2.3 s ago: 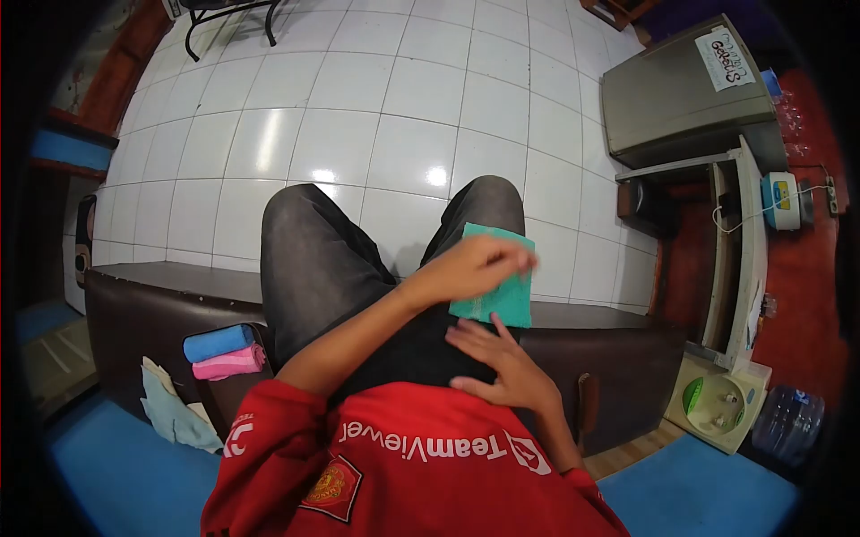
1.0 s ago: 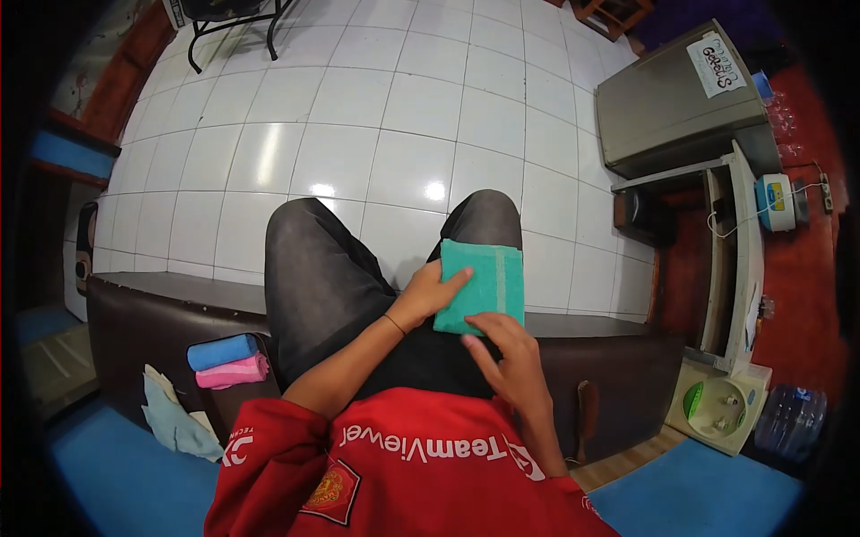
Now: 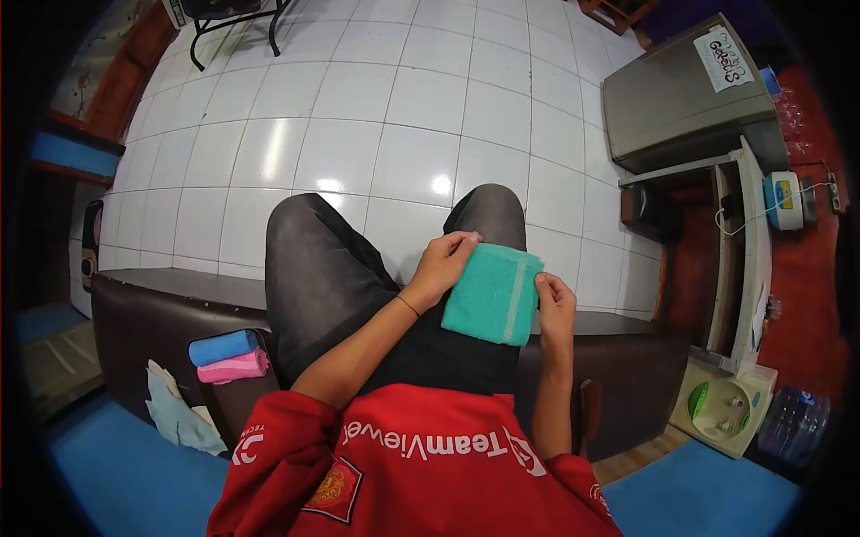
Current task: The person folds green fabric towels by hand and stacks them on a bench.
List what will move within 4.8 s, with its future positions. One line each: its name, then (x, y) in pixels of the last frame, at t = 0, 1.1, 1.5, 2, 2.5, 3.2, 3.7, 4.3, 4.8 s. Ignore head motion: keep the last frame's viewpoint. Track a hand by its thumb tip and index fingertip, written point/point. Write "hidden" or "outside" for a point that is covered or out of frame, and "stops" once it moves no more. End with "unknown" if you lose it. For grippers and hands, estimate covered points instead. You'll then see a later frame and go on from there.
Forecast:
left hand: (476, 240)/(480, 240) (472, 243)/(467, 240) (497, 293)/(499, 253) (477, 265)/(464, 233) (468, 337)/(492, 306) (473, 329)/(489, 307) (458, 332)/(475, 315) (459, 323)/(464, 313) (457, 304)/(460, 297)
right hand: (538, 276)/(532, 276) (499, 274)/(513, 247) (515, 277)/(529, 249) (516, 265)/(526, 241) (520, 302)/(524, 287) (497, 338)/(501, 315) (506, 340)/(506, 324) (513, 335)/(519, 324) (518, 318)/(520, 316)

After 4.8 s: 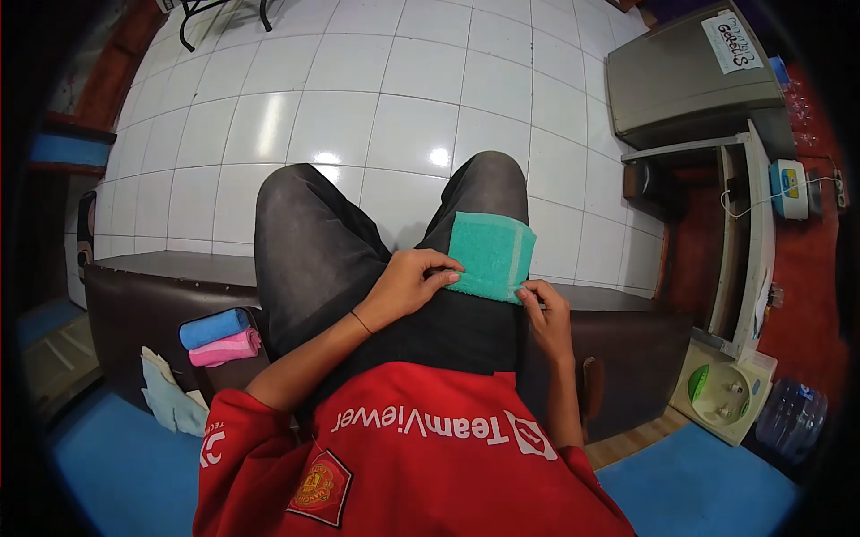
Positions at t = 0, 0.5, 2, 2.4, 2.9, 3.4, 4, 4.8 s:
left hand: (456, 276)/(459, 269) (475, 305)/(489, 289) (481, 283)/(492, 275) (484, 291)/(498, 278) (493, 280)/(501, 263) (490, 270)/(500, 259) (495, 281)/(504, 266) (513, 272)/(512, 248)
right hand: (520, 291)/(523, 289) (520, 284)/(528, 275) (514, 286)/(517, 279) (514, 275)/(523, 267) (514, 279)/(521, 270) (523, 277)/(531, 261) (525, 266)/(531, 262) (529, 263)/(528, 248)

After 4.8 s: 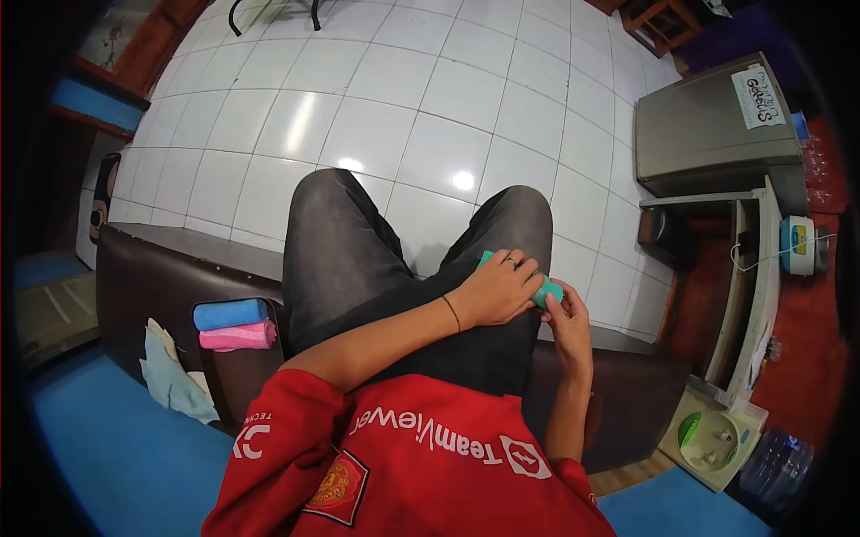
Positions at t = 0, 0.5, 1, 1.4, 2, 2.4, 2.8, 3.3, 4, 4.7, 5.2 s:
green towel: (520, 278) (516, 295) (534, 290) (314, 271) (235, 389) (251, 346) (286, 310) (321, 324) (269, 316) (226, 375) (214, 399)
left hand: (533, 303)/(535, 280) (527, 324)/(533, 294) (537, 315)/(532, 283) (292, 268)/(325, 253) (229, 385)/(237, 379) (262, 347)/(257, 332) (298, 307)/(288, 281) (309, 312)/(326, 293) (254, 319)/(282, 286) (219, 378)/(223, 358) (195, 394)/(211, 381)
right hand: (548, 296)/(548, 282) (535, 315)/(539, 296) (563, 301)/(581, 268) (347, 310)/(343, 251) (308, 314)/(293, 294) (281, 370)/(252, 325) (296, 307)/(290, 274) (313, 277)/(318, 272) (285, 347)/(273, 284) (256, 381)/(229, 354) (235, 400)/(218, 387)

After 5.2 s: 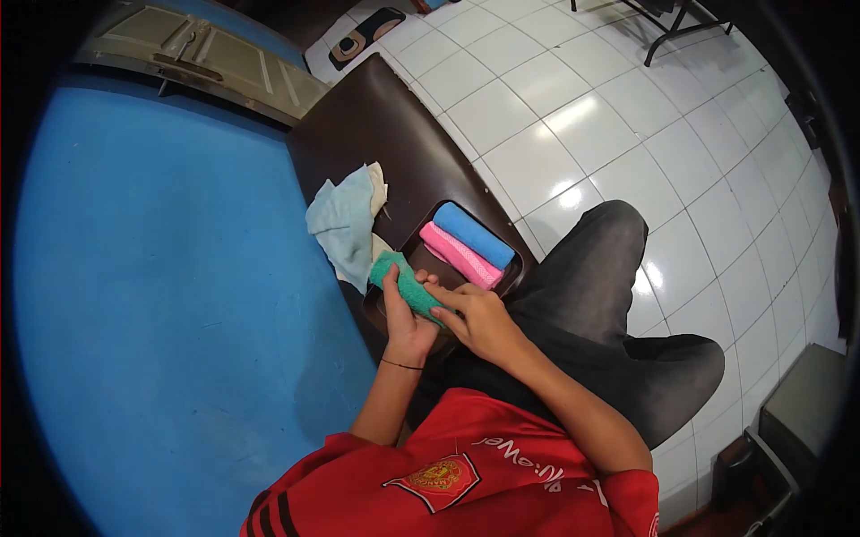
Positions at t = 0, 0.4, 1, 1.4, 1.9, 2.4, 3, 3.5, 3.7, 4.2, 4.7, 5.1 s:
green towel: (410, 289) (428, 280) (478, 276) (575, 256) (581, 311) (579, 319) (583, 314) (587, 309) (587, 308) (599, 302) stops
left hand: (390, 266)/(416, 271) (405, 257)/(428, 260) (472, 271)/(477, 251) (583, 274)/(589, 248) (574, 343)/(588, 318) (552, 341)/(566, 322) (572, 352)/(593, 338) (583, 333)/(601, 320) (578, 337)/(595, 323) (596, 305)/(602, 298) (611, 296)/(604, 287) (604, 309)/(601, 293)
right hand: (437, 311)/(429, 286) (457, 301)/(465, 286) (498, 286)/(506, 267) (614, 285)/(648, 241) (593, 354)/(605, 333) (588, 366)/(595, 349) (596, 348)/(600, 341) (592, 353)/(604, 336) (597, 345)/(606, 330) (606, 334)/(625, 317) (618, 316)/(624, 308) (608, 319)/(607, 311)

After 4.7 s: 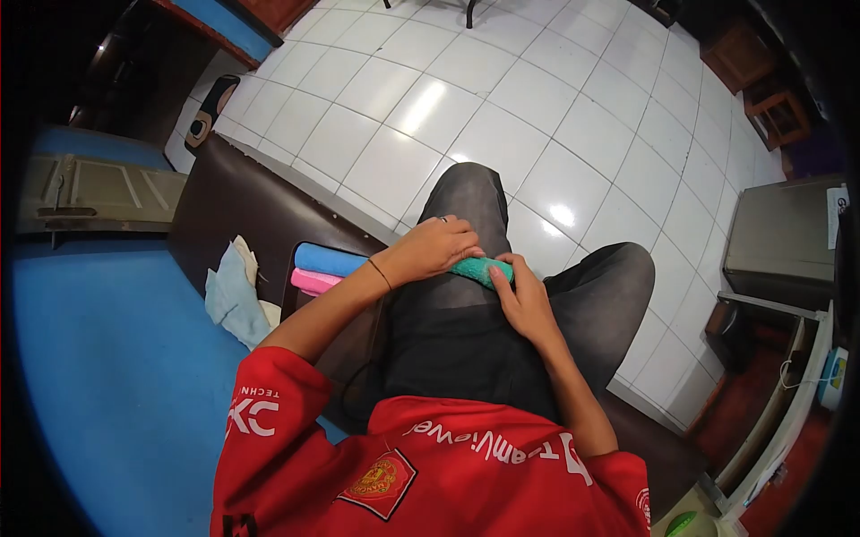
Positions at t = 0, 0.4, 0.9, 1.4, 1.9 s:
green towel: (466, 266) (466, 268) (425, 294) (319, 316) (323, 306)
left hand: (476, 256)/(467, 250) (471, 271)/(463, 258) (421, 314)/(432, 279) (320, 325)/(328, 308) (328, 312)/(327, 294)
right hand: (493, 270)/(499, 259) (482, 279)/(483, 270) (449, 302)/(447, 278) (336, 330)/(341, 316) (354, 328)/(348, 313)

